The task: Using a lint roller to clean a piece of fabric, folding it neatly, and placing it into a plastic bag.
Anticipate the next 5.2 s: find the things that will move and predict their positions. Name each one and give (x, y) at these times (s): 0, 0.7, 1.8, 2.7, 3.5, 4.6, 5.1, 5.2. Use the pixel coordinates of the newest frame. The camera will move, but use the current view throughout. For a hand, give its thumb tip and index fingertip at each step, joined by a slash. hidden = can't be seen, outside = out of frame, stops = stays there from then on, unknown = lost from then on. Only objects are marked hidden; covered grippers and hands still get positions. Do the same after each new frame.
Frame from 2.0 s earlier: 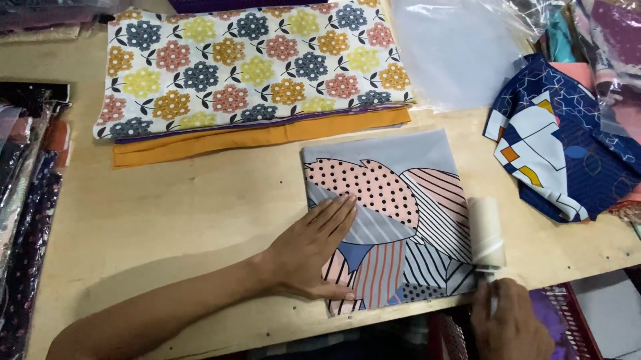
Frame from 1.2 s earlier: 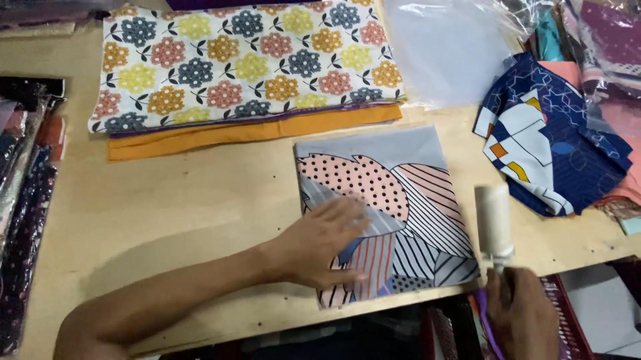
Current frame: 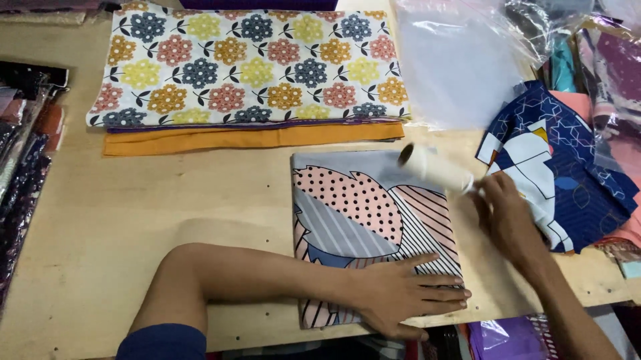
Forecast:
white lint roller: (446, 173) (424, 147) (373, 182) (324, 174) (324, 194) (384, 174) (406, 191) (412, 214)
left hand: (426, 339)/(465, 303) (423, 345)/(466, 310) (379, 323)/(416, 296) (373, 327)/(411, 307) (373, 329)/(413, 309) (382, 304)/(418, 290) stops
right hand: (473, 198)/(474, 192) (452, 167)/(450, 155) (405, 199)/(395, 191) (356, 186)/(346, 175) (353, 184)/(349, 190) (412, 195)/(406, 178) (437, 214)/(434, 197) (444, 240)/(440, 219)

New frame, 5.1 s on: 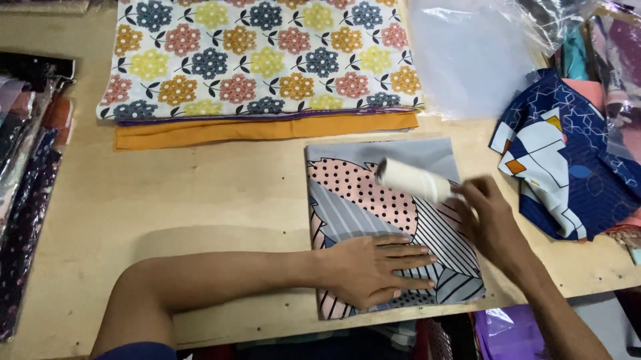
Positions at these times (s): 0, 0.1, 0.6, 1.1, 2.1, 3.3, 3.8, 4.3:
white lint roller: (424, 184) (428, 207) (439, 138) (496, 154) (501, 152) stops
folded grey and pink striped and dotted fabric: (391, 223) (391, 223) (391, 223) (391, 223) (384, 231) (576, 170) (412, 205) (387, 218)
left hand: (403, 296)/(436, 284) (402, 298)/(436, 284) (402, 298)/(436, 286) (429, 194)/(446, 173) (425, 181)/(441, 172) (553, 14)/(570, 35) (324, 169)/(328, 177) (300, 163)/(303, 173)
right hand: (454, 207)/(451, 189) (460, 232)/(456, 211) (459, 163)/(465, 152) (505, 186)/(510, 171) (444, 238)/(465, 244) (625, 224)/outside (377, 293)/(375, 275) (329, 327)/(319, 299)

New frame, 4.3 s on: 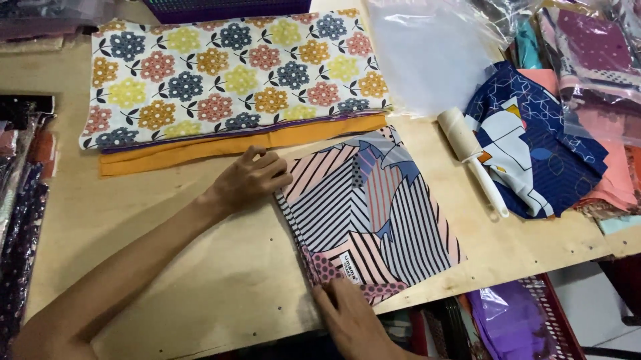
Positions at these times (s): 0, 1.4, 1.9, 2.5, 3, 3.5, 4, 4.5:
white lint roller: (464, 142) (462, 143) (384, 231) (383, 252) (427, 230) (462, 220) (337, 216) (419, 168)
left hand: (281, 170)/(285, 179) (347, 326)/(352, 316) (341, 288)/(342, 230) (344, 300)/(328, 227) (348, 298)/(334, 226) (346, 299)/(335, 229) (325, 224)/(298, 172) (324, 230)/(296, 178)
right hand: (323, 323)/(311, 296) (465, 188)/(479, 179) (400, 298)/(405, 269) (398, 298)/(407, 295) (437, 276)/(444, 283) (468, 254)/(482, 271) (348, 249)/(367, 251) (420, 196)/(435, 207)

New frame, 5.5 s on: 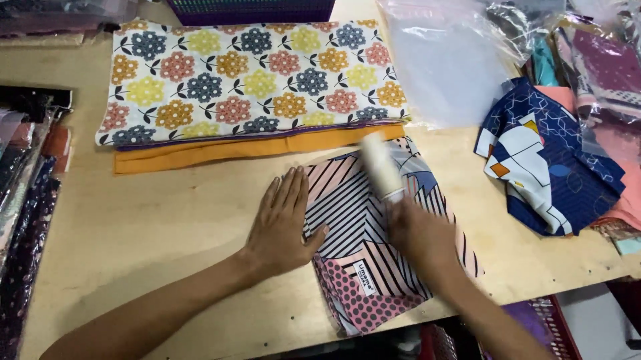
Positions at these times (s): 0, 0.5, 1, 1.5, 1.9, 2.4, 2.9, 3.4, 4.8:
white lint roller: (385, 175) (423, 156) (353, 210) (434, 173) (381, 215) (398, 226) (440, 219) (391, 278) (470, 243)
left hand: (327, 228)/(309, 179) (327, 230)/(307, 179) (331, 249)/(321, 188) (333, 244)/(322, 184) (340, 259)/(328, 193) (352, 265)/(337, 197) (349, 277)/(345, 215) (359, 304)/(359, 242) (358, 308)/(364, 294)
right hand: (391, 213)/(400, 224) (424, 181)/(438, 197) (362, 243)/(378, 250) (435, 202)/(450, 222) (391, 248)/(407, 256) (411, 261)/(419, 274) (447, 250)/(460, 267) (401, 316)/(417, 319) (474, 279)/(479, 299)

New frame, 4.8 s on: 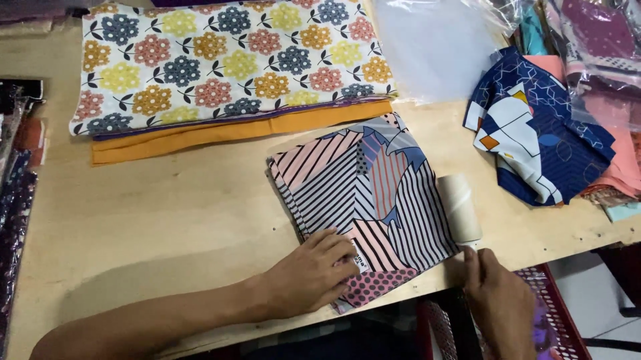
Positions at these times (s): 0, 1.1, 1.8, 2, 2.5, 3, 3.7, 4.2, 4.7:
white lint roller: (462, 218) (413, 243) (418, 241) (414, 240) (394, 257) (428, 202) (373, 181) (412, 137) (415, 130)
left hand: (350, 288)/(356, 274) (325, 277)/(347, 288) (327, 281)/(354, 290) (347, 316)/(353, 298) (354, 275)/(357, 213) (344, 230)/(345, 197) (332, 204)/(306, 150) (329, 215)/(305, 156) (329, 216)/(301, 156)
right hand: (466, 253)/(472, 274) (431, 284)/(438, 295) (435, 282)/(440, 291) (428, 283)/(440, 288) (406, 295)/(425, 305) (435, 240)/(457, 256) (384, 214)/(396, 221) (423, 173)/(434, 189) (422, 163)/(439, 173)

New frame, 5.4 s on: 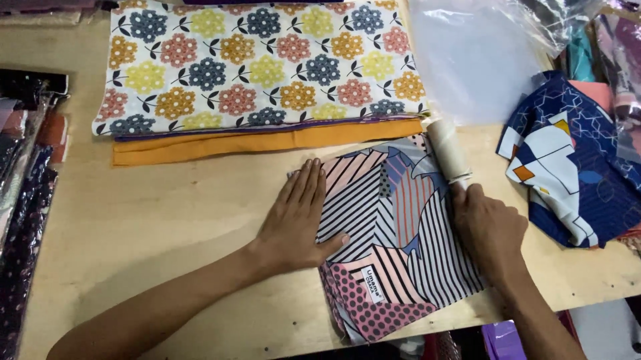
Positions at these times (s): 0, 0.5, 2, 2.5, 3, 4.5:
white lint roller: (452, 158) (422, 199) (480, 237) (458, 267) (552, 204) (506, 212)
left hand: (348, 235)/(325, 168) (358, 261)/(343, 187) (366, 307)/(370, 233) (368, 322)/(376, 235) (456, 241)/(457, 204) (424, 146)/(414, 144)
right hand: (459, 189)/(474, 206) (433, 236)/(450, 252) (485, 268)/(497, 292) (462, 300)/(481, 327) (547, 236)/(559, 266) (460, 263)/(484, 276)

